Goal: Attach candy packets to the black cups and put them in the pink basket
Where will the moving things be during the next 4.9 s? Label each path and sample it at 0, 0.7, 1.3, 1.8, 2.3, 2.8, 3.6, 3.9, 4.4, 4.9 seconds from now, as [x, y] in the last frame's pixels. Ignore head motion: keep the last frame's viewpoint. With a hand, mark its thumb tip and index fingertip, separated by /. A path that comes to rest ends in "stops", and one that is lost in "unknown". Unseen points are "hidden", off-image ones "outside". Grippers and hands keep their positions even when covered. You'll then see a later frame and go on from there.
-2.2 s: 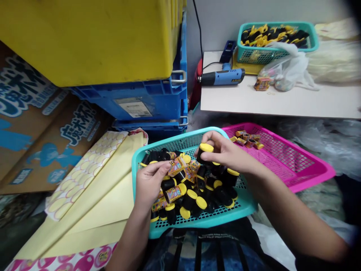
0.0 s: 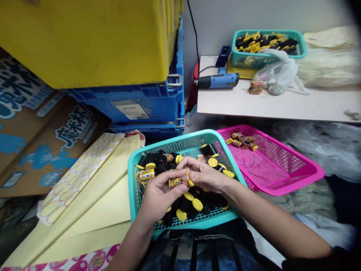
black cup with yellow lid: [180, 181] [181, 185] [135, 165] [142, 162] stops
colorful candy packet sleeve: [176, 181] [177, 185] [130, 168] [136, 167] [141, 166] stops
black cup with yellow lid: hidden hidden hidden hidden hidden [199, 174] [195, 171] [189, 172] [183, 175] [179, 178]
colorful candy packet sleeve: hidden hidden hidden [190, 171] [182, 173] [173, 167] [182, 177] [178, 175] [178, 177] [173, 179]
left hand: [187, 186]/[186, 173] [190, 194]/[186, 179] [138, 164]/[138, 158] [136, 161]/[135, 156] [193, 178]/[183, 156] [171, 166]/[171, 163] [183, 176]/[184, 168] [181, 171]/[182, 165] [191, 181]/[185, 168] [185, 183]/[179, 171]
right hand: [190, 176]/[179, 170] [187, 189]/[173, 170] [194, 150]/[194, 153] [192, 174]/[195, 175] [183, 170]/[190, 175] [207, 185]/[200, 180] [196, 164]/[195, 165] [193, 174]/[191, 165] [191, 172]/[178, 166] [196, 161]/[182, 165]

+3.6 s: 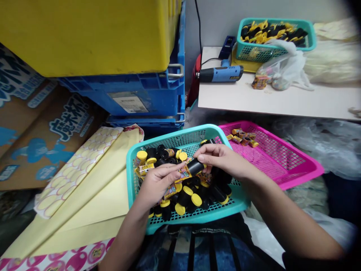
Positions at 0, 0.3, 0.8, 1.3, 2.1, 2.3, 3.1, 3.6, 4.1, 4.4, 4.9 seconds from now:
black cup with yellow lid: [196, 166] [189, 167] [183, 171] [179, 174] [145, 189] hidden hidden hidden hidden hidden hidden
colorful candy packet sleeve: [182, 172] [178, 170] [178, 172] [173, 175] [143, 190] hidden hidden hidden hidden hidden hidden
black cup with yellow lid: hidden hidden hidden hidden hidden hidden hidden [202, 154] [198, 170] [191, 166] [186, 174]
colorful candy packet sleeve: hidden hidden hidden hidden [191, 174] [192, 176] [177, 163] [179, 166] [183, 172] [177, 168] [180, 176]
left hand: [182, 172]/[184, 163] [181, 166]/[182, 161] [191, 177]/[185, 164] [185, 178]/[179, 166] [145, 191]/[141, 179] [163, 193]/[162, 180] [171, 159]/[170, 159] [175, 163]/[175, 160] [180, 165]/[180, 161] [186, 170]/[181, 160] [193, 181]/[188, 167]
right hand: [196, 160]/[195, 161] [193, 170]/[191, 161] [191, 168]/[178, 161] [197, 157]/[182, 161] [194, 174]/[195, 175] [199, 172]/[196, 177] [193, 169]/[195, 161] [203, 163]/[202, 146] [201, 176]/[194, 163] [193, 177]/[190, 159] [197, 171]/[179, 163]

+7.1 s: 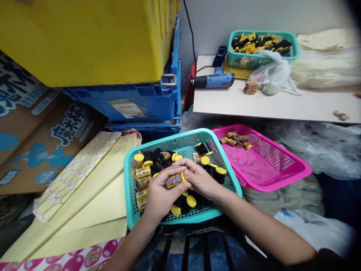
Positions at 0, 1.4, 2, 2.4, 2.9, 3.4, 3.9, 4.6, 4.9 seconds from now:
left hand: [189, 182]/[184, 169] [129, 156]/[126, 155] [220, 152]/[211, 131] [155, 144]/[150, 141] [150, 151]/[145, 147] [166, 132]/[167, 136] [188, 144]/[191, 146] [132, 164]/[135, 154] [135, 161]/[143, 160]
right hand: [181, 171]/[173, 167] [174, 162]/[168, 156] [261, 137]/[265, 132] [180, 138]/[171, 130] [141, 137]/[132, 133] [196, 127]/[194, 121] [218, 126]/[215, 124] [187, 131]/[192, 123] [233, 140]/[236, 137]

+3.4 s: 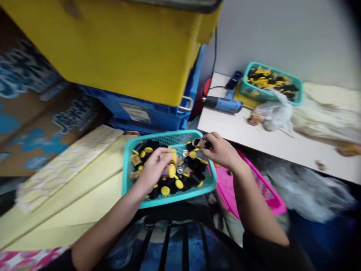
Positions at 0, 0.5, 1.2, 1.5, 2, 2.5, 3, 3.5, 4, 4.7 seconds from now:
colorful candy packet sleeve: hidden hidden hidden hidden hidden [185, 161] [179, 160] [181, 160] [177, 166] [178, 164]
left hand: [174, 153]/[173, 154] [192, 170]/[194, 171] [132, 169]/[137, 160] [135, 166]/[143, 166] [222, 173]/[232, 169] [181, 155]/[179, 156] [182, 159]/[177, 156] [182, 162]/[173, 150] [176, 161]/[172, 159] [174, 158]/[173, 157]
right hand: [201, 150]/[200, 143] [221, 155]/[218, 151] [192, 154]/[198, 146] [230, 168]/[233, 164] [259, 173]/[256, 172] [204, 167]/[201, 158] [207, 170]/[202, 164] [184, 164]/[180, 165] [200, 164]/[195, 159] [200, 162]/[194, 156]

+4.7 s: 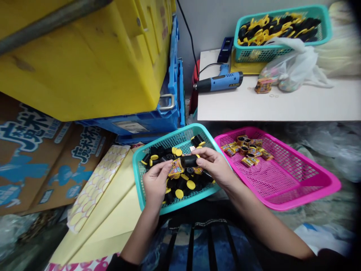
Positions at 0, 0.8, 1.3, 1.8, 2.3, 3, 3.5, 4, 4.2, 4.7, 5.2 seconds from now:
black cup with yellow lid: [190, 161] [182, 173] [163, 174] [140, 168] stops
colorful candy packet sleeve: [175, 168] [178, 174] [159, 175] [147, 173] [138, 172] stops
black cup with yellow lid: hidden hidden hidden hidden hidden [189, 178] [177, 168] [171, 167] [166, 173] [166, 171] [164, 175]
colorful candy packet sleeve: hidden hidden hidden [175, 168] [171, 170] [161, 168] [163, 174] [160, 172] [162, 174] [163, 173] [161, 176]
left hand: [170, 163]/[170, 162] [191, 180]/[185, 167] [162, 174]/[164, 167] [146, 167]/[145, 161] [167, 172]/[165, 161] [158, 166]/[163, 162] [160, 173]/[166, 165] [164, 174]/[166, 163] [167, 178]/[166, 166] [170, 176]/[168, 166] [169, 174]/[168, 167]
right hand: [195, 161]/[191, 154] [190, 166]/[177, 164] [185, 156]/[179, 160] [175, 172]/[176, 174] [175, 167]/[176, 168] [184, 185]/[182, 174] [177, 170]/[178, 161] [171, 173]/[173, 163] [171, 165]/[164, 160] [170, 166]/[167, 166] [166, 169]/[166, 168]

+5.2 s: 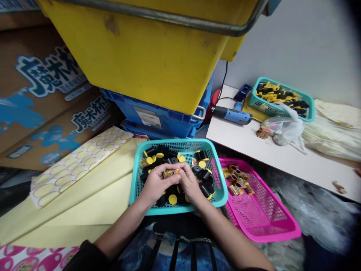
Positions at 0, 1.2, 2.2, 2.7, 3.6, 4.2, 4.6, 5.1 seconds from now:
black cup with yellow lid: hidden hidden hidden hidden hidden [181, 163] [180, 162] [174, 168]
colorful candy packet sleeve: hidden hidden hidden [187, 168] [172, 170] [164, 165] [166, 167] [164, 170]
left hand: [181, 175]/[178, 169] [146, 165]/[147, 157] [170, 239]/[169, 239] [156, 244]/[157, 245] [170, 169]/[165, 159] [164, 165]/[163, 159] [162, 164]/[163, 162] [169, 172]/[168, 164]

